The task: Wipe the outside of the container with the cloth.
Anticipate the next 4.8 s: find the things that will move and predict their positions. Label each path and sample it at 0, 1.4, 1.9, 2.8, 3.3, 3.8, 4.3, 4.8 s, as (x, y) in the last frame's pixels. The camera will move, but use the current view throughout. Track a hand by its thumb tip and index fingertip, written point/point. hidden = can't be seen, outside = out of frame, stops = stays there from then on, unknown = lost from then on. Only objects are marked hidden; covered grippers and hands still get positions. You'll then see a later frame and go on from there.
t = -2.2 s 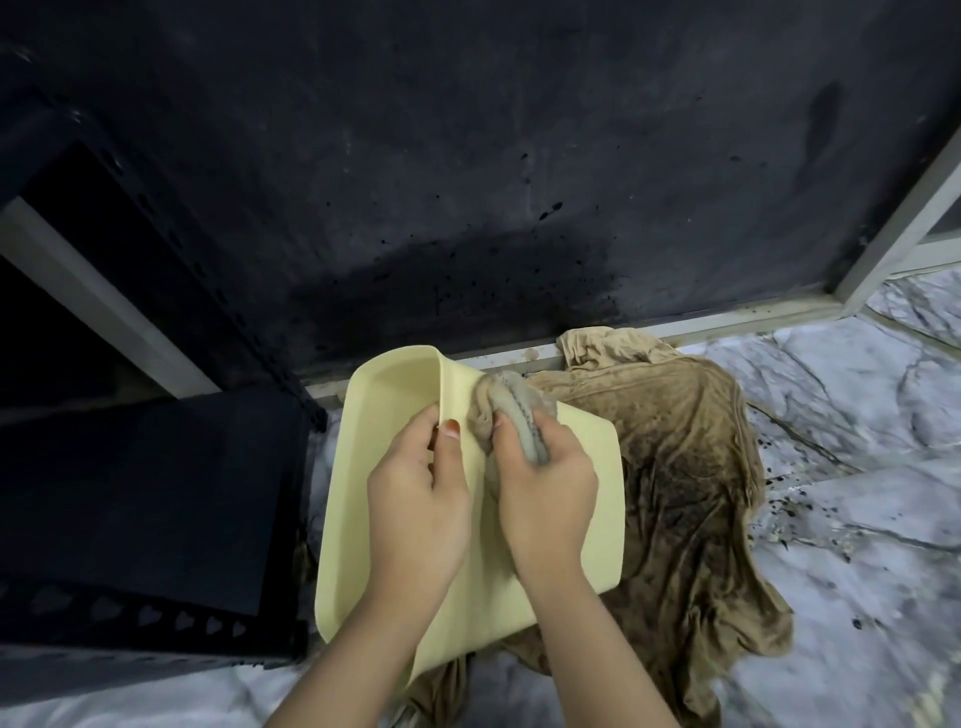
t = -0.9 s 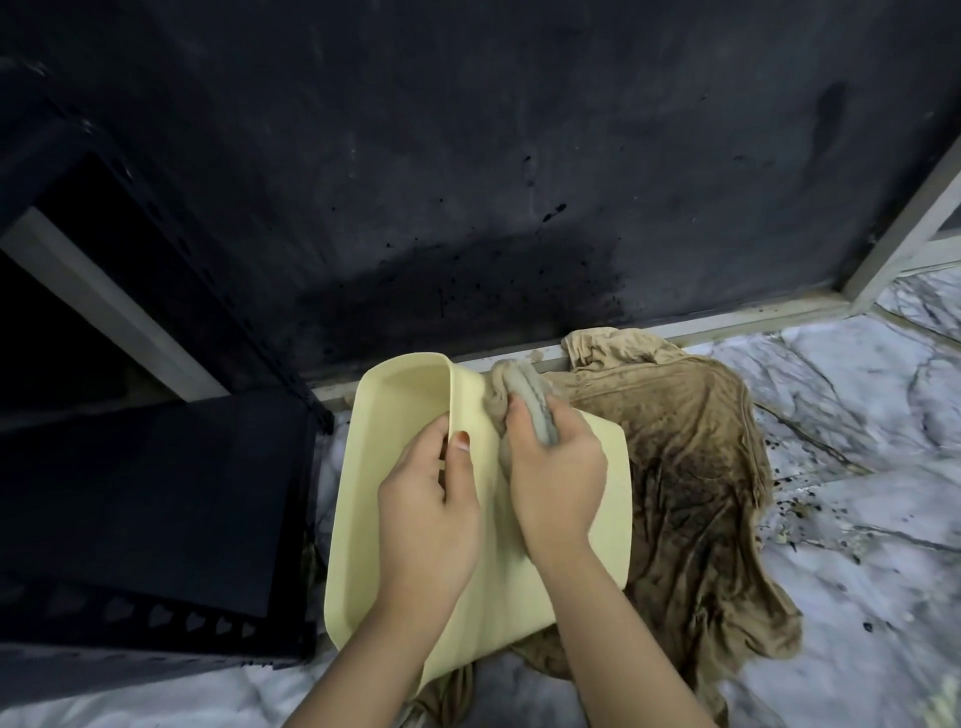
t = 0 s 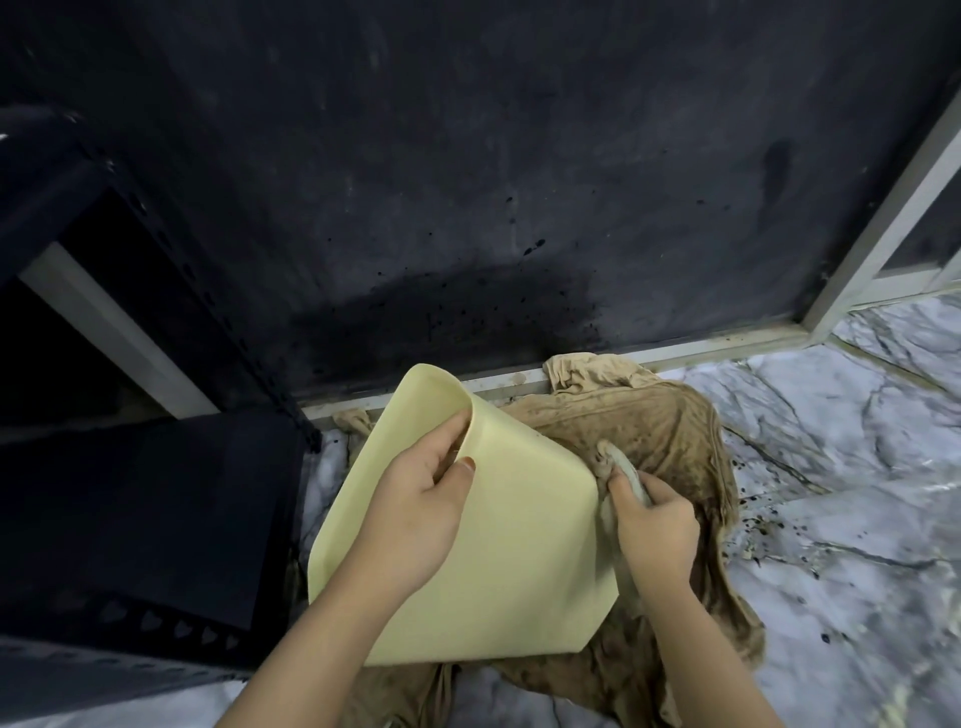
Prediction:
pale yellow plastic container: (473, 533) (425, 502) (418, 499) (434, 504) (426, 494) (429, 495) (453, 485) (448, 486)
small grey-green wiping cloth: (616, 474) (593, 493) (501, 458) (537, 495) (482, 429) (587, 486) (506, 452) (506, 412)
left hand: (465, 455)/(475, 403) (427, 438)/(447, 430) (433, 445)/(448, 436) (415, 426)/(424, 401) (399, 437)/(418, 416) (403, 435)/(420, 414) (439, 419)/(450, 420) (411, 430)/(430, 429)
right hand: (617, 470)/(612, 477) (590, 481)/(588, 497) (504, 455)/(502, 452) (537, 495)/(545, 484) (488, 430)/(488, 442) (586, 482)/(597, 485) (505, 456)/(511, 438) (508, 409)/(506, 421)

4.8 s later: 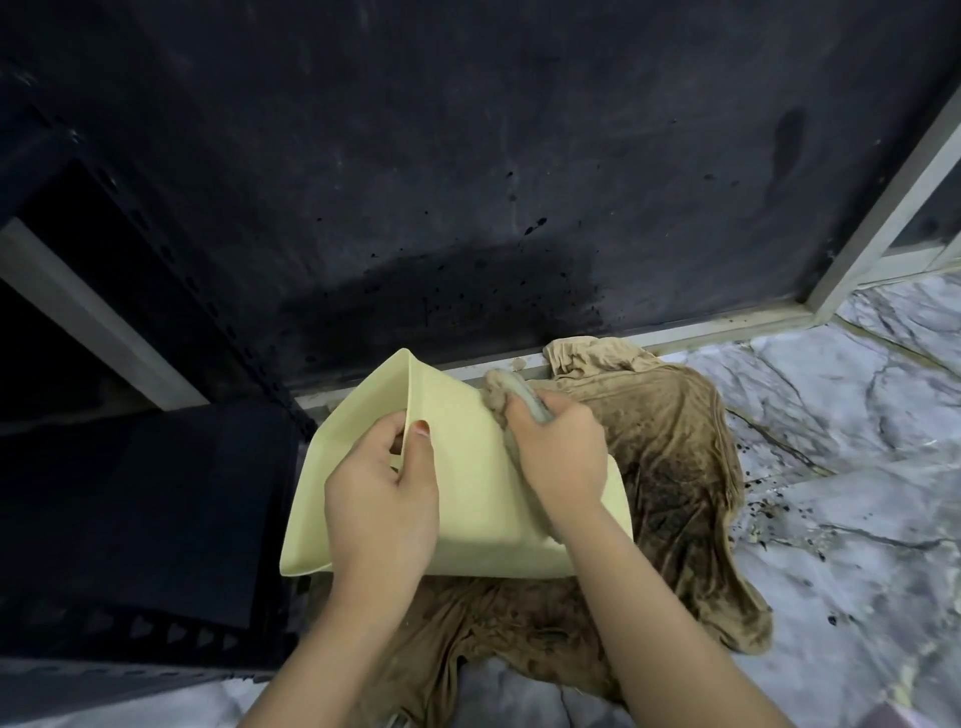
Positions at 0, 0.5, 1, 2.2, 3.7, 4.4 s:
pale yellow plastic container: (455, 480) (463, 480) (470, 477) (503, 488) (547, 544) (493, 458)
small grey-green wiping cloth: (512, 399) (624, 468) (496, 382) (570, 405) (660, 465) (595, 456)
left hand: (414, 421)/(434, 420) (435, 416)/(457, 425) (453, 419)/(474, 417) (497, 429)/(506, 432) (454, 522)/(453, 536) (423, 487)/(419, 494)
right hand: (514, 396)/(512, 409) (623, 461)/(630, 465) (497, 384)/(490, 394) (564, 365)/(563, 404) (646, 468)/(665, 480) (585, 465)/(597, 473)

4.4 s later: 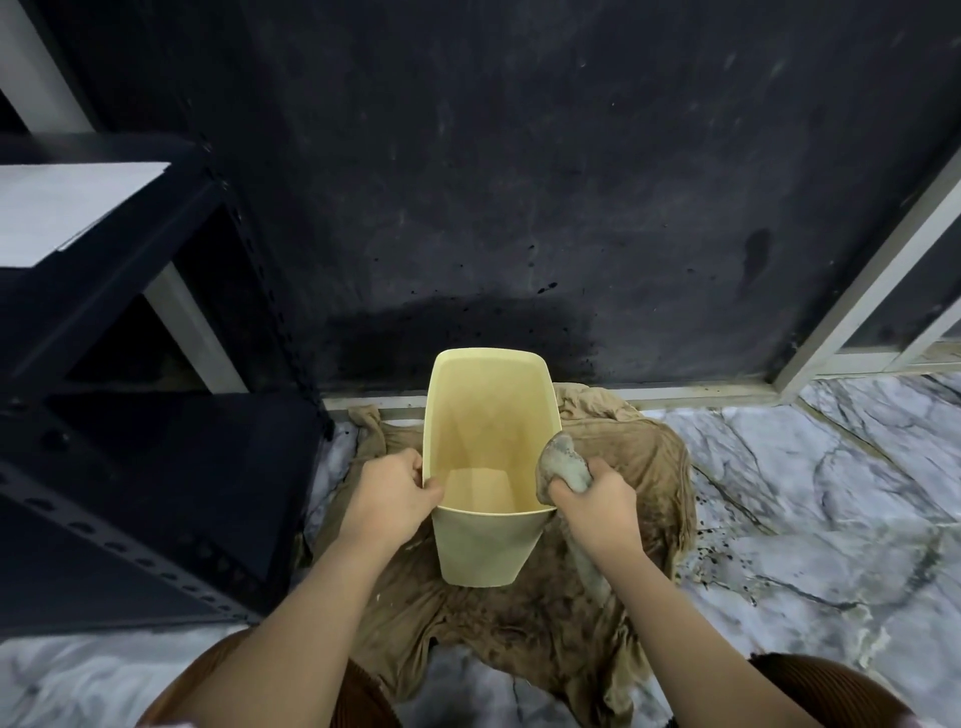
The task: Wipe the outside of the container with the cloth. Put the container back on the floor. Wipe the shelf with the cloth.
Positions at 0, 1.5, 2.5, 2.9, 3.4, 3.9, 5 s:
pale yellow plastic container: (488, 462) (492, 410) (492, 410) (492, 410) (492, 410) hidden hidden
small grey-green wiping cloth: (565, 473) (572, 540) outside hidden hidden hidden hidden
left hand: (432, 478)/(429, 482) (476, 522)/(461, 468) outside unknown
right hand: (557, 479)/(564, 486) (570, 542)/(591, 551) outside unknown

